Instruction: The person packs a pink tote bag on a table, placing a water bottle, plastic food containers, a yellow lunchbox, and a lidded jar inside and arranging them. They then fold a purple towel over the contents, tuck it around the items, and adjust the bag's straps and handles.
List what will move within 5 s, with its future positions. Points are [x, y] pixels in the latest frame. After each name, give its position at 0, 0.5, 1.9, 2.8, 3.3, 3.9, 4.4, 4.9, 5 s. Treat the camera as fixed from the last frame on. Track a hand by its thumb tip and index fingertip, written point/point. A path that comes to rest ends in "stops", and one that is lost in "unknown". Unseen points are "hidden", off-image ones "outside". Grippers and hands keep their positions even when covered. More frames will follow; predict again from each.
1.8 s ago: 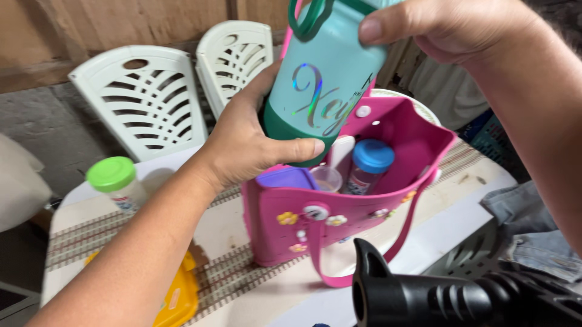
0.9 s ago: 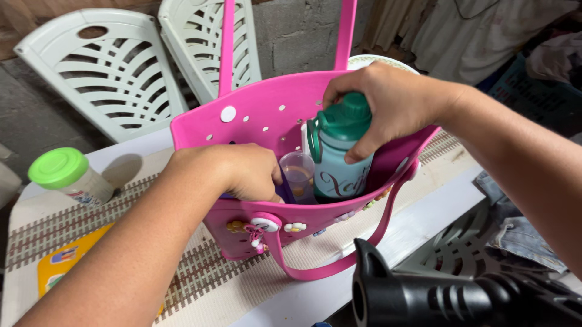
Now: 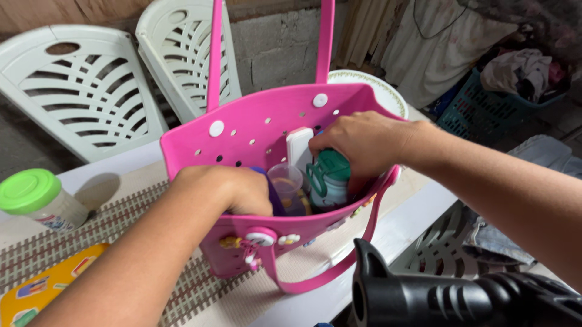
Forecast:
teal water bottle with green cap: [329, 180] [358, 166] [361, 156] [367, 162] [372, 168] [369, 173] [362, 176] [357, 177] [355, 179]
food container with purple lid: [271, 193] [256, 203] [251, 208] stops
left hand: [263, 234]/[255, 215] [269, 226]/[247, 192] [365, 175]/[350, 125] [368, 186]/[359, 138] [368, 198]/[366, 152] [374, 199]/[359, 155] [371, 181]/[354, 184] [364, 189]/[343, 189] [366, 190]/[344, 189]
right hand: [357, 193]/[320, 160] [387, 166]/[331, 149] [357, 165]/[329, 149] [348, 157]/[331, 144] [349, 69]/[354, 40] [348, 96]/[341, 97] stops

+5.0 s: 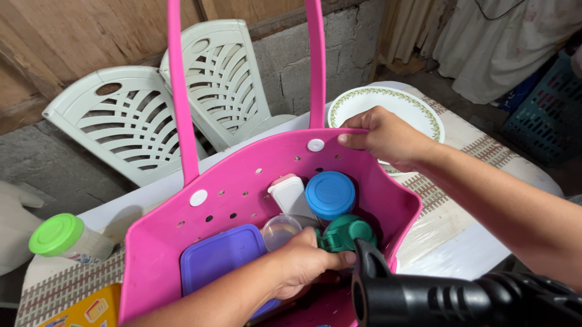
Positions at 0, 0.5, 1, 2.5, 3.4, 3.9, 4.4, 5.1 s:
pink tote bag: [271, 232] [294, 227] [284, 234] [287, 227] [304, 220] stops
clear jar with blue lid: [330, 197] [330, 197] [316, 219] [331, 203] stops
left hand: [357, 255]/[338, 244] [274, 234]/[259, 203] [138, 228]/[141, 196] [146, 290]/[132, 200] [80, 255]/[94, 224] outside outside outside
right hand: [340, 141]/[334, 141] [339, 144]/[337, 124] [334, 253]/[299, 245] [302, 245]/[310, 213] [287, 223]/[277, 193] [194, 196]/[194, 190] [16, 234]/[34, 225] [92, 218]/[99, 214]

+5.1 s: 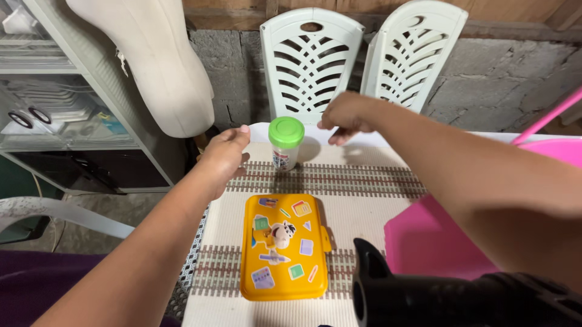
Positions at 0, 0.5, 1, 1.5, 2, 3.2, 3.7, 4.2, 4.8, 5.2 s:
clear jar with lime green lid: [286, 144] [286, 144] [290, 141] [317, 104] outside outside outside outside outside outside
pink tote bag: [464, 227] [464, 227] [464, 227] [464, 227] [464, 227] [464, 227] [510, 218] [519, 221] outside outside
left hand: [246, 129]/[247, 134] [271, 137]/[254, 118] [279, 129]/[272, 118] [304, 93]/[296, 74] [501, 102]/[515, 77] [519, 195]/[518, 184] [450, 184]/[468, 144] [428, 205]/[431, 158] [445, 202]/[433, 169] [527, 202]/[523, 178]
right hand: [321, 127]/[320, 127] [306, 145]/[307, 114] [300, 150]/[306, 110] [311, 119]/[331, 66] outside outside outside outside outside outside

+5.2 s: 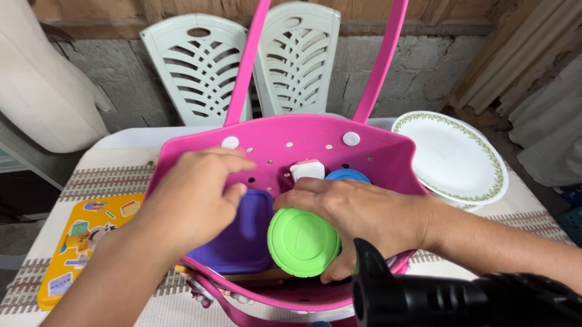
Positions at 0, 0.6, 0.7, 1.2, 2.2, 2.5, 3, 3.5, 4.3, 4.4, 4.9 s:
clear jar with lime green lid: [303, 242] [304, 258] [304, 258] [282, 259] [291, 254] stops
clear jar with blue lid: [347, 178] [347, 178] [347, 178] [347, 178] [347, 178] [347, 178] [340, 195] [344, 201] [352, 194] stops
slim white and pink container: [307, 173] [307, 173] [307, 173] [302, 183] [313, 212] [317, 208] [313, 200] [322, 201] stops
left hand: [240, 189]/[249, 167] [270, 217]/[260, 208] [286, 220]/[268, 212] [274, 252]/[276, 237] [283, 232]/[293, 226] [283, 221]/[291, 213] [323, 191]/[293, 194] [322, 220]/[312, 199] [293, 189]/[312, 175] [288, 184]/[310, 173] [234, 167]/[257, 150]
right hand: [333, 284]/[279, 212] [337, 238]/[307, 183] [340, 204]/[319, 163] [321, 187]/[297, 161] [307, 199]/[301, 192] [311, 193]/[312, 194] [357, 202]/[324, 173] [373, 222]/[332, 177] [363, 188]/[332, 160] [354, 187]/[330, 161] [335, 164]/[313, 151]

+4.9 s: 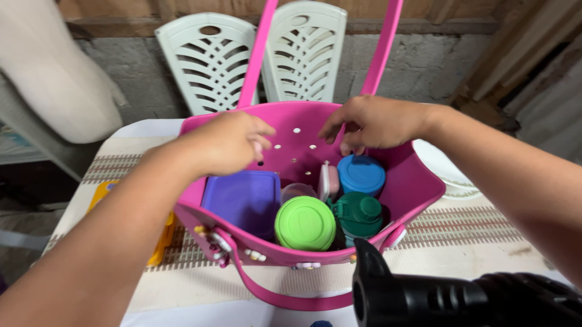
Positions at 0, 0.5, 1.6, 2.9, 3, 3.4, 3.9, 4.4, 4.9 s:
yellow lunchbox with stickers: [127, 223] [127, 223] [138, 222] [116, 226] [108, 216] [89, 200] [51, 201] [39, 191] [37, 188]
left hand: [253, 147]/[273, 134] [137, 130]/[155, 110] [113, 222]/[86, 217] [100, 264]/[101, 254] [96, 258]/[98, 245] [65, 224]/[67, 198] [12, 202]/[33, 135] [10, 195]/[34, 109] [12, 191]/[35, 107]
right hand: [345, 145]/[325, 135] [330, 141]/[309, 128] [252, 122]/[248, 121] [139, 239]/[163, 209] [135, 229]/[158, 200] [100, 211]/[123, 159] [61, 187]/[21, 116] [99, 187]/[34, 142] [97, 183]/[44, 134]

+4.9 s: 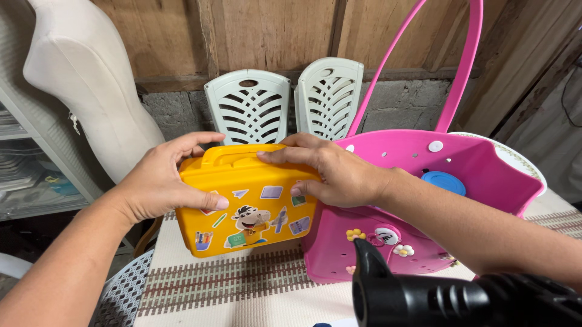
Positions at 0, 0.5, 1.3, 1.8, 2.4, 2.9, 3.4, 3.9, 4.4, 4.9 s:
clear jar with lime green lid: [428, 220] [428, 220] [428, 220] [428, 220] [428, 220] [428, 220] [432, 229] [475, 174] [476, 151] [475, 145]
yellow lunchbox with stickers: [246, 202] [248, 191] [252, 193] [289, 100] [394, 129] [388, 152] [377, 136] [383, 134] [397, 178] [394, 183]
left hand: [222, 206]/[224, 138] [218, 189]/[240, 148] [224, 191]/[244, 147] [272, 94]/[255, 30] [365, 126]/[344, 69] [366, 138]/[335, 94] [371, 139]/[340, 84] [374, 131]/[346, 69] [388, 159]/[355, 104] [387, 167]/[356, 115]
right hand: [295, 193]/[261, 155] [291, 184]/[259, 145] [294, 188]/[261, 152] [345, 136]/[353, 43] [447, 178]/[421, 132] [438, 195]/[412, 163] [457, 252]/[407, 211] [504, 160]/[453, 133] [482, 127]/[480, 112] [473, 128]/[483, 111]

